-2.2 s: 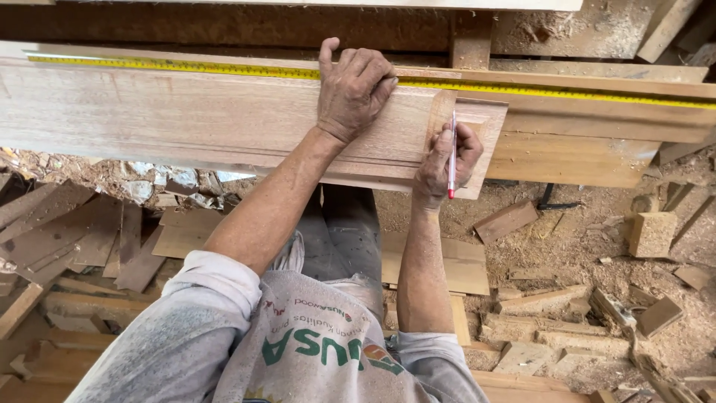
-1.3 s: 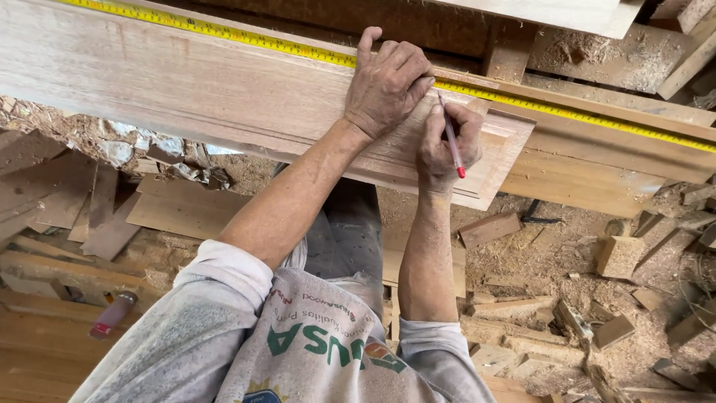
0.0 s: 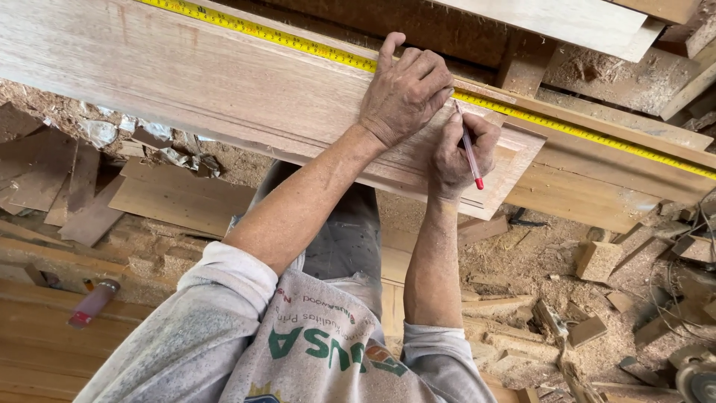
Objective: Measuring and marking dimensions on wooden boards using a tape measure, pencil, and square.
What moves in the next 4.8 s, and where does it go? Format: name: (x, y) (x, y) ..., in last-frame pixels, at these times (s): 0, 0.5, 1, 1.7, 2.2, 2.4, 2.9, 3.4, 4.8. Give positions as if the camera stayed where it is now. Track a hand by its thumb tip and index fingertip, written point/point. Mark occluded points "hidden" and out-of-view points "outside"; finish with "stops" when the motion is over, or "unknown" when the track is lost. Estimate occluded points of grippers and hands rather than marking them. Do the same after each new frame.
yellow measuring tape: (405, 76) (406, 76) (406, 76) (408, 77) (407, 78) (407, 79) (409, 82) (407, 88) (439, 96)
pen with red end: (469, 148) (468, 147) (468, 147) (468, 146) (468, 147) (468, 148) (471, 154) (470, 160) (509, 173)
right hand: (461, 117)/(465, 119) (461, 116)/(464, 119) (461, 117)/(464, 120) (462, 117)/(465, 120) (461, 117)/(464, 120) (461, 118)/(464, 121) (466, 125)/(469, 126) (467, 133)/(466, 135) (507, 148)/(507, 148)

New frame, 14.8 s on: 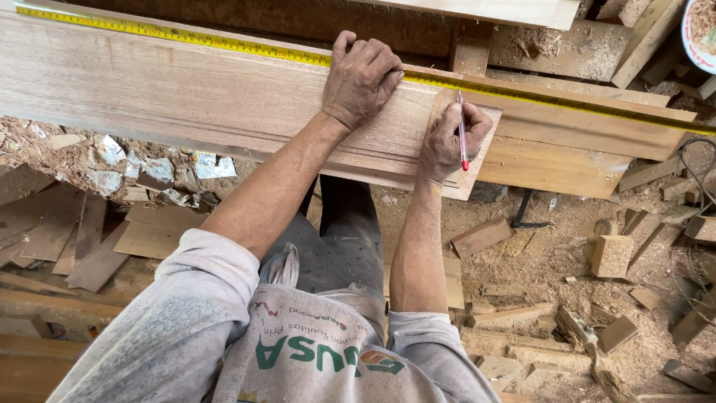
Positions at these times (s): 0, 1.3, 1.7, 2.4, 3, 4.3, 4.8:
yellow measuring tape: (383, 71) (383, 71) (382, 71) (381, 73) (380, 75) (410, 87) (379, 54)
pen with red end: (462, 130) (465, 133) (464, 133) (461, 135) (460, 136) (460, 84) (412, 49)
left hand: (401, 68)/(395, 71) (400, 68)/(395, 71) (399, 69)/(394, 72) (399, 69)/(393, 74) (398, 71)/(392, 74) (402, 77)/(397, 71) (261, 152)/(244, 140)
right hand: (461, 108)/(461, 109) (461, 109)/(461, 112) (460, 110)/(460, 113) (459, 110)/(460, 112) (458, 112)/(458, 113) (445, 90)/(459, 84) (399, 63)/(406, 50)

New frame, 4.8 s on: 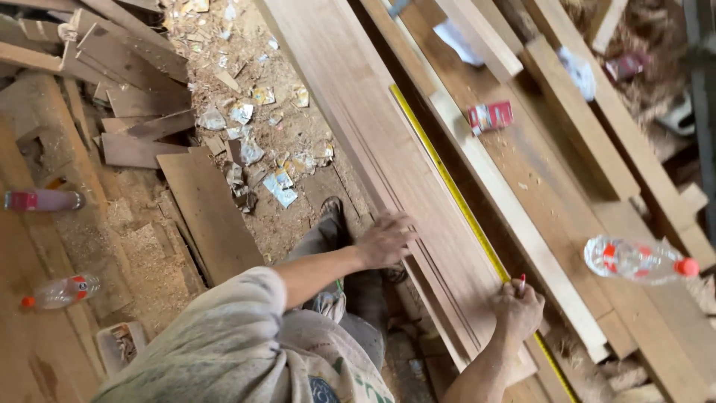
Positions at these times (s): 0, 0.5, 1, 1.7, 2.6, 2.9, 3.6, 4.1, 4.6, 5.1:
yellow measuring tape: (500, 269) (469, 206) (424, 133) (366, 33) outside outside outside stops
pen with red end: (520, 285) (469, 190) (424, 111) (365, 8) outside outside outside stops
left hand: (413, 248)/(419, 236) (232, 240)/(229, 239) (214, 224)/(208, 235) outside outside outside stops
right hand: (507, 284)/(515, 282) (463, 194)/(471, 192) (421, 114)/(427, 116) (358, 11)/(366, 18) outside outside outside outside outside outside

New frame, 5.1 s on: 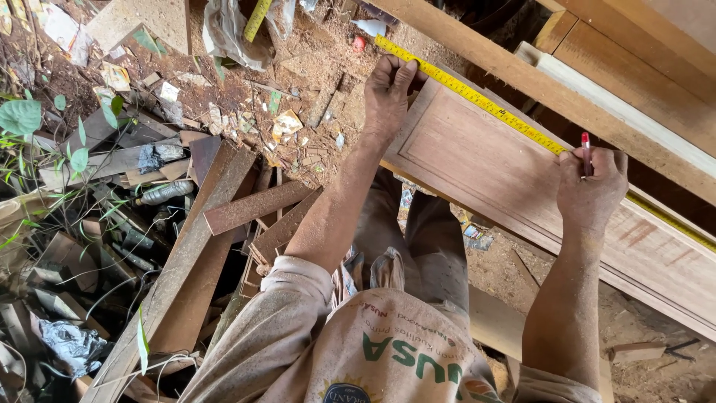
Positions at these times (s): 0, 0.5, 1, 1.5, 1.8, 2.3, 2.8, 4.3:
yellow measuring tape: (601, 177) (602, 176) (587, 169) (600, 177) (608, 184) (616, 194) (617, 196) (688, 231)
pen with red end: (586, 154) (586, 154) (582, 151) (688, 222) outside outside outside outside
left hand: (414, 63)/(410, 73) (414, 63)/(410, 73) (415, 85)/(414, 72) (409, 60)/(396, 71) (402, 60)/(389, 71) (376, 53)/(377, 58) unknown
right hand: (569, 157)/(573, 158) (569, 158)/(571, 157) (570, 159)/(571, 158) (670, 225)/(675, 225) outside outside outside outside

